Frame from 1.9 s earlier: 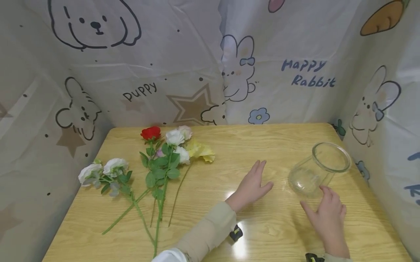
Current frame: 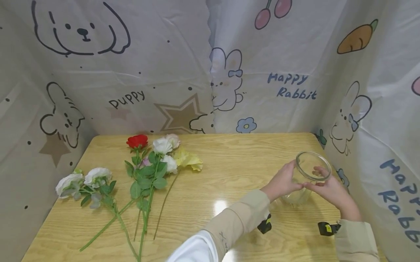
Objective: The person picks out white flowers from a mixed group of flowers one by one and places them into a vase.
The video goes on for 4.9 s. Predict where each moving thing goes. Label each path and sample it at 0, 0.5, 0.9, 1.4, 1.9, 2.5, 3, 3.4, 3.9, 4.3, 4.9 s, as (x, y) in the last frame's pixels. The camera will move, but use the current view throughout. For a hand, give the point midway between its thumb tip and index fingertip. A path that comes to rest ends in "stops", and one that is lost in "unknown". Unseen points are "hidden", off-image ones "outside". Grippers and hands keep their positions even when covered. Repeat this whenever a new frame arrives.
clear glass vase: (304, 178) (290, 178) (273, 176) (260, 174) stops
left hand: (296, 171) (282, 171) (264, 169) (252, 167) (237, 169) (210, 169) (186, 173) (170, 178) (154, 190) (145, 199) (145, 200)
right hand: (301, 173) (286, 173) (270, 171) (257, 169) stops

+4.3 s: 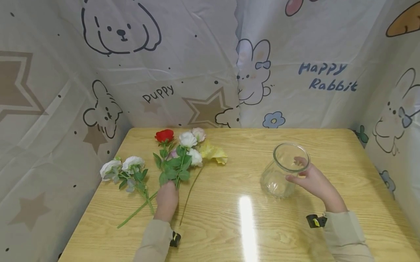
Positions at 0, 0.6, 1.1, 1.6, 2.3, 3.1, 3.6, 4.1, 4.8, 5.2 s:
long-stemmed white rose: (180, 170) (181, 169) (183, 159) (187, 148) (202, 132) (216, 119) (223, 107) (243, 95) (277, 77) (285, 69)
left hand: (173, 188) (172, 188) (176, 181) (180, 168) (193, 152) (209, 137) (216, 129) (235, 121) (266, 107) (276, 100)

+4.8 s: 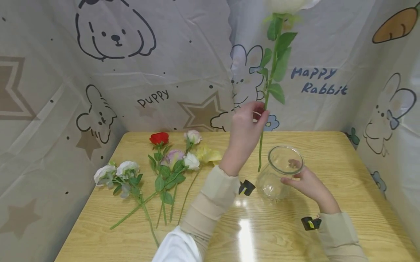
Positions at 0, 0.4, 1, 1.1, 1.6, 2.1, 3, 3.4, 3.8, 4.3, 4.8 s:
long-stemmed white rose: (270, 82) (277, 73) (282, 67) (282, 67) (294, 91) (296, 118) (298, 128) stops
left hand: (260, 110) (269, 104) (274, 98) (274, 97) (284, 113) (281, 136) (266, 146) (247, 149) (228, 152) (210, 156) (197, 162)

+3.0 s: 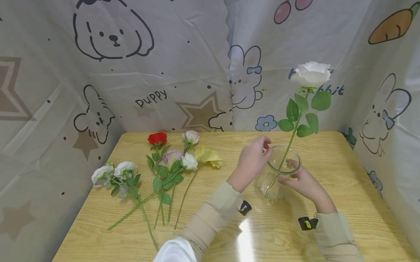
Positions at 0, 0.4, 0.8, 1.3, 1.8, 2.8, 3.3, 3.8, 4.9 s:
shorter white rose: (156, 193) (156, 193) (156, 193) (156, 193) (156, 193) (156, 193) (156, 193) (157, 190) (167, 167)
left hand: (264, 146) (245, 149) (226, 152) (208, 156) (196, 162) (159, 181) (152, 190) (148, 193) (160, 173)

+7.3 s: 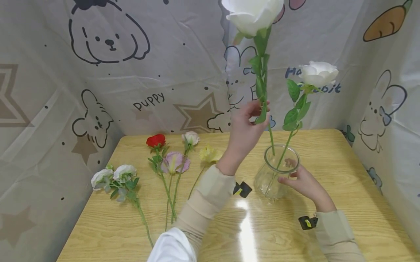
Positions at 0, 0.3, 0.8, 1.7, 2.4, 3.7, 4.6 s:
shorter white rose: (264, 91) (277, 111) (272, 132) (272, 140) stops
left hand: (263, 111) (271, 126) (265, 145) (252, 151) (213, 150) (142, 188) (138, 215)

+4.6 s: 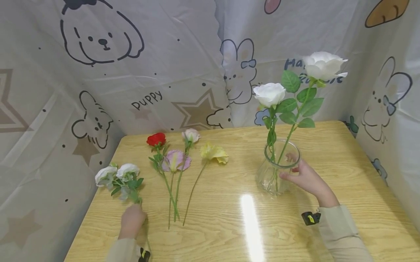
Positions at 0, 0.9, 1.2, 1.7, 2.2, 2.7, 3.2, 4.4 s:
white flower sprig with two blooms: (132, 191) (139, 166) (140, 146) (145, 120) (164, 92) (198, 74) (241, 61) (294, 112)
left hand: (140, 214) (146, 187) (148, 171) (158, 147) (177, 127) (205, 117) (246, 113) (287, 151)

